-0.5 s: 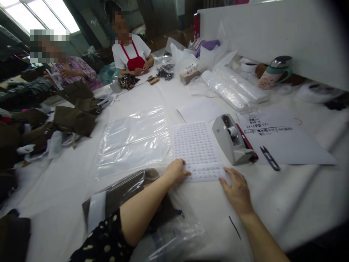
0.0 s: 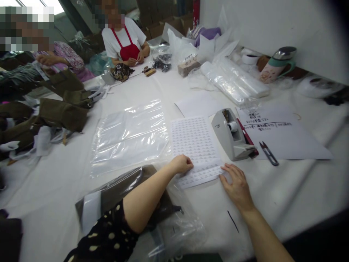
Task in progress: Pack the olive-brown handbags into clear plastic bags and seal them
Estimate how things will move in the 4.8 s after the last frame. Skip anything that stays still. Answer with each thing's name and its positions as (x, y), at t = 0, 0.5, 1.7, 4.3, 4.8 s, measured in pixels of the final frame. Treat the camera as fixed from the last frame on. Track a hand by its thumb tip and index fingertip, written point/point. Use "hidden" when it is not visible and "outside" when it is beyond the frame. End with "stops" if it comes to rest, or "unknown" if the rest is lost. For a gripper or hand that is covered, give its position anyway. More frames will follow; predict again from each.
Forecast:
olive-brown handbag: (123, 200) (123, 200) (123, 200) outside (68, 191)
clear plastic bag: (150, 218) (150, 218) (150, 218) outside (51, 223)
small white sticker: hidden (196, 170) (59, 226) hidden hidden
left hand: (192, 167)/(192, 168) (197, 168)/(196, 162) outside/(71, 261) outside outside
right hand: (223, 175)/(222, 168) (198, 171)/(197, 169) (50, 229)/(69, 225) (63, 201)/(83, 187) (144, 181)/(148, 180)

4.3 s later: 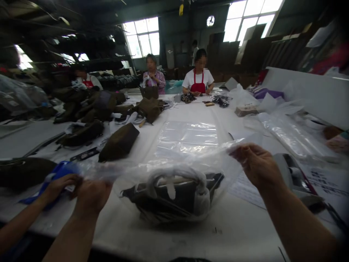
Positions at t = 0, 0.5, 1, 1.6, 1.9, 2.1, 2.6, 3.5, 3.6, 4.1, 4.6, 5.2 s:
olive-brown handbag: (173, 196) (178, 150) (186, 175) stops
clear plastic bag: (174, 182) (180, 159) (183, 201) (186, 199) (191, 197) (190, 189) (192, 187) (186, 194) (187, 195) (190, 195) (191, 191) (188, 193)
piece of clear tape: hidden hidden hidden hidden hidden hidden (318, 192) (172, 178) hidden hidden hidden hidden
left hand: (111, 157)/(119, 161) (127, 173)/(134, 175) (143, 242)/(145, 241) (174, 184)/(173, 183) (182, 192)/(180, 185) (184, 189)/(183, 180) (184, 189)/(186, 180) (181, 193)/(171, 182) (181, 193)/(175, 182) (180, 187)/(179, 177) (186, 239)/(191, 236) (166, 232)/(170, 234)
right hand: (239, 144)/(237, 144) (241, 162)/(236, 165) (216, 256)/(203, 221) (177, 240)/(179, 247) (189, 261)/(184, 248) (274, 225)/(267, 220) (328, 191)/(334, 192) (174, 184)/(176, 180) (178, 174)/(179, 168) (226, 230)/(215, 230) (227, 220)/(219, 220) (222, 211)/(218, 212)

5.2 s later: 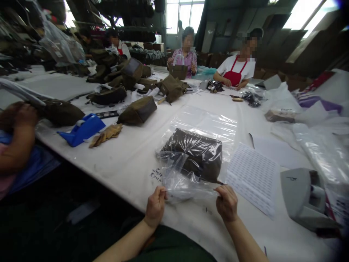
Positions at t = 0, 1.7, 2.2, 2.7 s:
clear plastic bag: (191, 167) (177, 179) (178, 176) (179, 174)
piece of clear tape: hidden hidden (328, 204) (330, 230)
left hand: (162, 190)/(165, 194) (172, 190)/(175, 176) unknown
right hand: (219, 193)/(214, 193) (243, 209)/(247, 207) (337, 205)/outside (324, 225)/(338, 240)

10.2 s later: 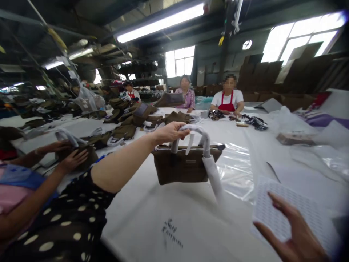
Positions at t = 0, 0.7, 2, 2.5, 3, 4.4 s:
olive-brown handbag: (185, 164) outside (223, 241) (184, 259) outside (211, 229)
left hand: (192, 130)/(187, 135) (171, 230)/(190, 218) (186, 206)/(180, 192) (164, 204)/(165, 193) (178, 249)/(171, 225) (191, 217)/(184, 195)

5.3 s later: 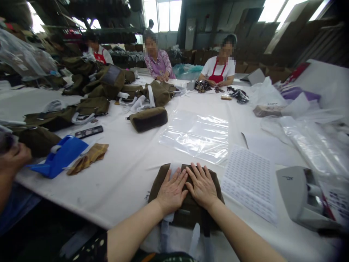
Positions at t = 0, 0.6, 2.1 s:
left hand: (187, 192)/(189, 176) (159, 154)/(159, 150) (178, 139)/(172, 132)
right hand: (189, 183)/(187, 169) (234, 169)/(233, 167) (221, 149)/(221, 150)

